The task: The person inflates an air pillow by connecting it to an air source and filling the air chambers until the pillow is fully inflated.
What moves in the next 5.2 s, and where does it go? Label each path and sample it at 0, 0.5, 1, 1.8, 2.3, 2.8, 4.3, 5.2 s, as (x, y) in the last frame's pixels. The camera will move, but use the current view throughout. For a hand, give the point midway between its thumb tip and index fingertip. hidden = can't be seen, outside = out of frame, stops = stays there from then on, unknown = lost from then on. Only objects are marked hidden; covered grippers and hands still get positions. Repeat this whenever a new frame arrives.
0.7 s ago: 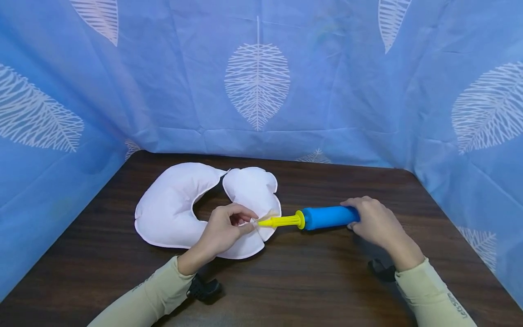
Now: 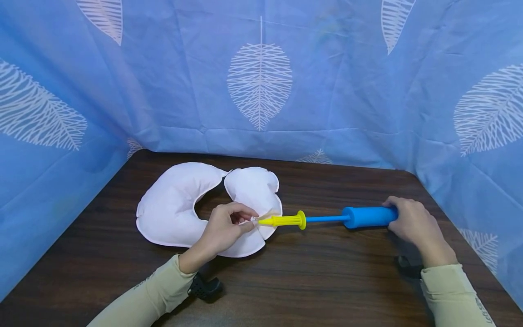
blue and yellow hand pump: (360, 217) (341, 219) (321, 222) (356, 218) (358, 217) (320, 218) (359, 217) (320, 218)
right hand: (394, 213) (372, 216) (348, 223) (388, 215) (390, 214) (349, 214) (390, 212) (347, 216)

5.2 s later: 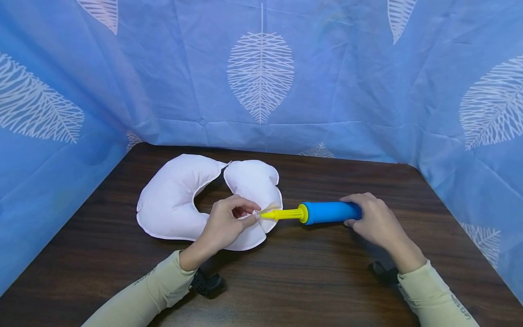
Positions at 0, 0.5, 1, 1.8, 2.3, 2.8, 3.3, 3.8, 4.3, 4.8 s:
blue and yellow hand pump: (321, 213) (347, 210) (364, 212) (321, 212) (326, 212) (361, 211) (361, 211) (320, 213) (323, 213) (359, 212)
right hand: (349, 211) (380, 207) (399, 207) (347, 210) (359, 210) (393, 206) (393, 207) (348, 211) (354, 211) (392, 209)

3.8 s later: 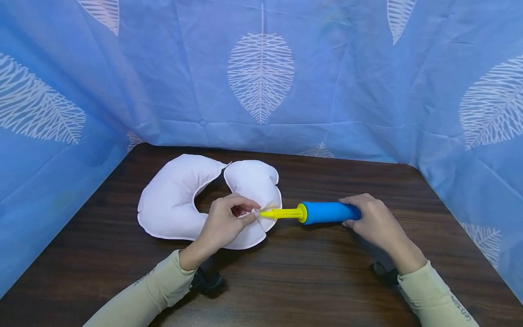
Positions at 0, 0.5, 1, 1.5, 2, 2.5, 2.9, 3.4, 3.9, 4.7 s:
blue and yellow hand pump: (320, 213) (323, 213) (360, 212) (363, 211) (322, 214) (322, 214) (345, 211) (365, 211) (334, 212) (324, 213)
right hand: (349, 211) (354, 211) (393, 208) (395, 208) (353, 212) (353, 212) (378, 208) (399, 207) (365, 209) (357, 211)

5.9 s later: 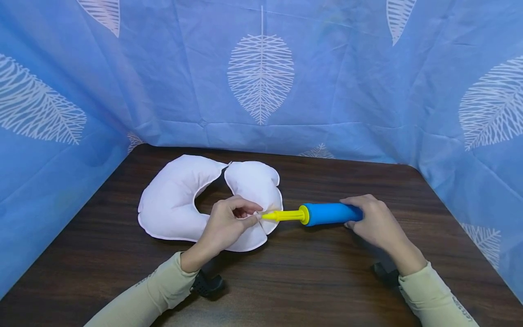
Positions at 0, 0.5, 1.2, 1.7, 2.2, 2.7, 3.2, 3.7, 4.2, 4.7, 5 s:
blue and yellow hand pump: (323, 214) (335, 213) (348, 213) (325, 216) (360, 214) (322, 216) (342, 215) (345, 213) (324, 216) (341, 214) (347, 214)
right hand: (351, 211) (367, 211) (378, 209) (355, 214) (391, 211) (349, 216) (373, 214) (375, 211) (350, 213) (373, 212) (379, 211)

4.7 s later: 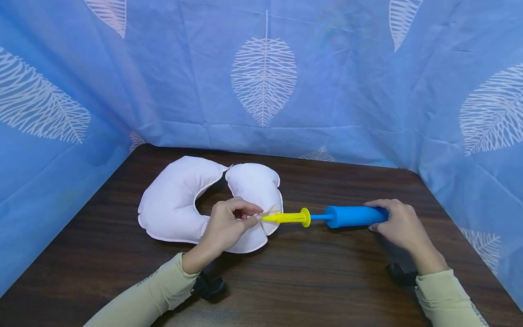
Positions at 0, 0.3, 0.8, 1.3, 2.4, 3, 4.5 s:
blue and yellow hand pump: (342, 217) (347, 217) (347, 218) (330, 218) (339, 217) (350, 218) (323, 217)
right hand: (373, 215) (379, 214) (380, 213) (361, 216) (368, 214) (381, 215) (349, 216)

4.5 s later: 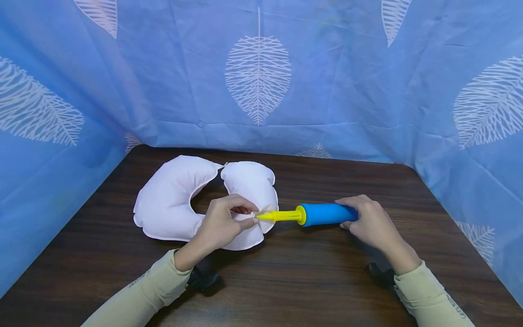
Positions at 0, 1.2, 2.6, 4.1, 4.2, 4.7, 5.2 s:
blue and yellow hand pump: (320, 214) (321, 214) (354, 208) (328, 211) (320, 212) (351, 208) (325, 213)
right hand: (346, 212) (348, 211) (386, 203) (359, 208) (350, 208) (385, 203) (358, 209)

